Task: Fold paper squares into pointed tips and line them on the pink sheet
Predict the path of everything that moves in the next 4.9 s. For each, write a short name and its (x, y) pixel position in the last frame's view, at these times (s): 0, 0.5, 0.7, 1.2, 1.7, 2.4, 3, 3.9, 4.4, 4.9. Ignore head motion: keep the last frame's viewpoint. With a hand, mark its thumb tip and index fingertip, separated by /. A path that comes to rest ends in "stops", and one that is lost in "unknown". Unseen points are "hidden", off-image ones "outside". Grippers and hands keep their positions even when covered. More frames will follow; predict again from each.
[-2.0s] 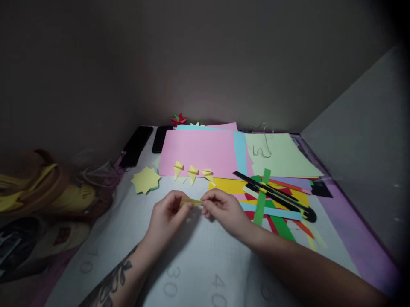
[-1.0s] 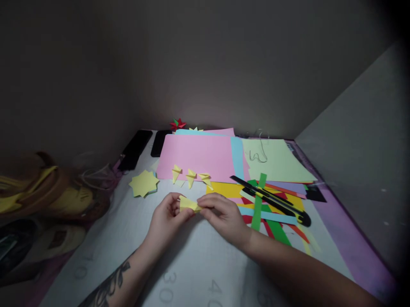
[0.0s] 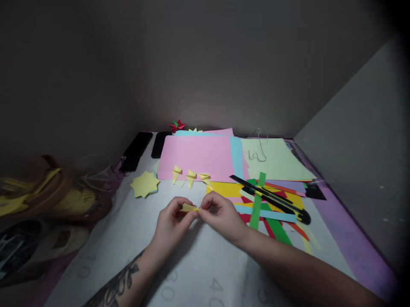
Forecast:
folded yellow paper piece: (190, 208) (189, 205) (190, 206) (201, 201) (202, 203) (203, 202) (207, 200) (204, 208) (202, 209) (206, 200)
left hand: (196, 212)/(192, 208) (193, 209)/(187, 195) (191, 208)/(183, 192) (193, 210)/(194, 210) (191, 212)/(191, 209) (192, 213)/(197, 212) (194, 209)/(190, 210) (193, 214)/(189, 212) (194, 214)/(194, 204) (195, 210)/(192, 212)
right hand: (200, 210)/(203, 211) (203, 205)/(208, 205) (200, 208)/(199, 204) (200, 204)/(205, 205) (197, 211)/(202, 209) (198, 209)/(200, 206) (198, 205)/(203, 208) (194, 214)/(202, 219) (195, 215)/(201, 219) (201, 202)/(207, 208)

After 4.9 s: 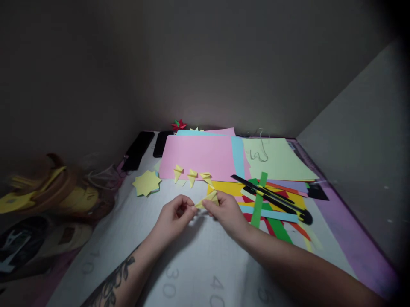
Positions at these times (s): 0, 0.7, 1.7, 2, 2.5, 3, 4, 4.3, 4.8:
folded yellow paper piece: (208, 200) (206, 204) (193, 209) (195, 208) (199, 204) (200, 201) (196, 212) (199, 215) (181, 198)
left hand: (196, 208)/(193, 211) (197, 214)/(195, 222) (190, 217)/(189, 205) (187, 213)/(196, 203) (192, 215)/(196, 198) (195, 213)/(197, 203) (199, 211)/(196, 213) (202, 215)/(198, 220) (183, 197)/(182, 202)
right hand: (202, 201)/(208, 207) (200, 206)/(206, 212) (200, 205)/(202, 201) (206, 204)/(204, 204) (206, 204)/(201, 203) (205, 205)/(203, 204) (199, 207)/(207, 205) stops

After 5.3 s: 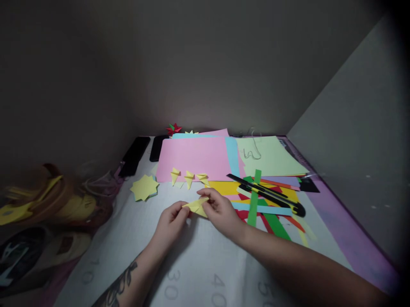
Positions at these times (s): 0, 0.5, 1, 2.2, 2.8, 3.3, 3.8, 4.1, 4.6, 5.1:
folded yellow paper piece: (197, 206) (200, 210) (194, 203) (198, 212) (194, 218) (195, 211) (197, 213) stops
left hand: (190, 208)/(192, 216) (189, 206)/(189, 211) (186, 204)/(187, 207) (193, 213)/(193, 207) (188, 215)/(193, 213) (188, 209)/(193, 206) (193, 209)/(197, 211) (195, 212)/(195, 211) (198, 215)/(197, 213) (198, 217)/(196, 214)
right hand: (204, 205)/(197, 195) (202, 195)/(201, 206) (199, 197)/(197, 200) (200, 205)/(197, 209) (196, 211)/(192, 213) (198, 207)/(195, 208) (199, 206)/(198, 210) (199, 208)/(197, 212) (199, 210)/(198, 211) (199, 213)/(200, 214)

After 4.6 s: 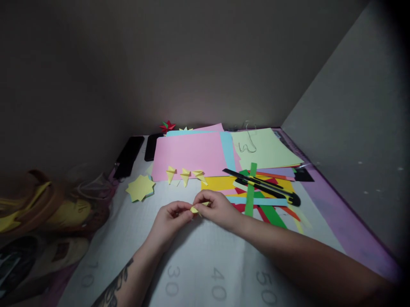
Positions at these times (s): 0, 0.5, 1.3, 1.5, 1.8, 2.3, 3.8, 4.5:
folded yellow paper piece: (195, 210) (195, 212) (194, 212) (191, 208) (193, 205) (190, 205) (191, 200) (194, 202)
left hand: (195, 212)/(194, 210) (195, 214)/(194, 211) (194, 214)/(194, 210) (192, 209)/(190, 206) (191, 210)/(191, 206) (190, 207)/(190, 201) (186, 203)/(185, 204) (186, 205)/(185, 201)
right hand: (196, 207)/(195, 208) (197, 210)/(197, 211) (197, 210)/(198, 212) (198, 208)/(192, 210) (195, 208)/(193, 209) (198, 208)/(190, 206) (197, 193)/(194, 196) (200, 197)/(195, 198)

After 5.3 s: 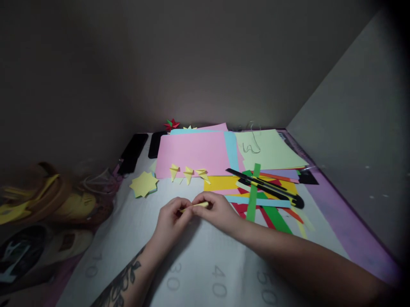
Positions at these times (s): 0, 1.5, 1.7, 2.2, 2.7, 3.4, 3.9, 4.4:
folded yellow paper piece: (201, 205) (193, 203) (196, 207) (187, 204) (195, 201) (194, 199) (193, 205) (195, 207)
left hand: (191, 207)/(192, 211) (189, 201)/(190, 198) (192, 202)/(192, 205) (178, 196)/(179, 205) (188, 205)/(193, 195) (185, 203)/(188, 197) (189, 206)/(194, 198) (193, 208)/(195, 205)
right hand: (193, 209)/(193, 207) (196, 199)/(194, 199) (196, 202)/(195, 206) (200, 200)/(203, 207) (200, 203)/(194, 195) (198, 189)/(195, 196) (197, 200)/(194, 201) (199, 202)/(198, 208)

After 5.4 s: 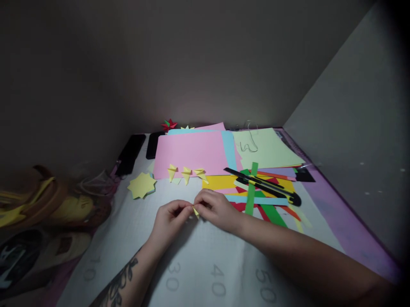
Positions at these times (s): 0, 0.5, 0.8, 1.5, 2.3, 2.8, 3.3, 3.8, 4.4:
folded yellow paper piece: (195, 211) (195, 212) (192, 208) (192, 209) (190, 205) (188, 208) (187, 206) (190, 209) (191, 206)
left hand: (192, 207)/(193, 210) (191, 206)/(193, 210) (188, 205)/(189, 209) (188, 206)/(190, 211) (194, 212)/(186, 196) (186, 203)/(187, 208) (189, 208)/(187, 196) stops
right hand: (197, 206)/(196, 210) (197, 206)/(196, 208) (196, 209)/(192, 209) (196, 206)/(195, 211) (198, 202)/(200, 199) (195, 206)/(198, 200) (195, 205)/(194, 199) (196, 206)/(194, 206) (196, 200)/(194, 195)

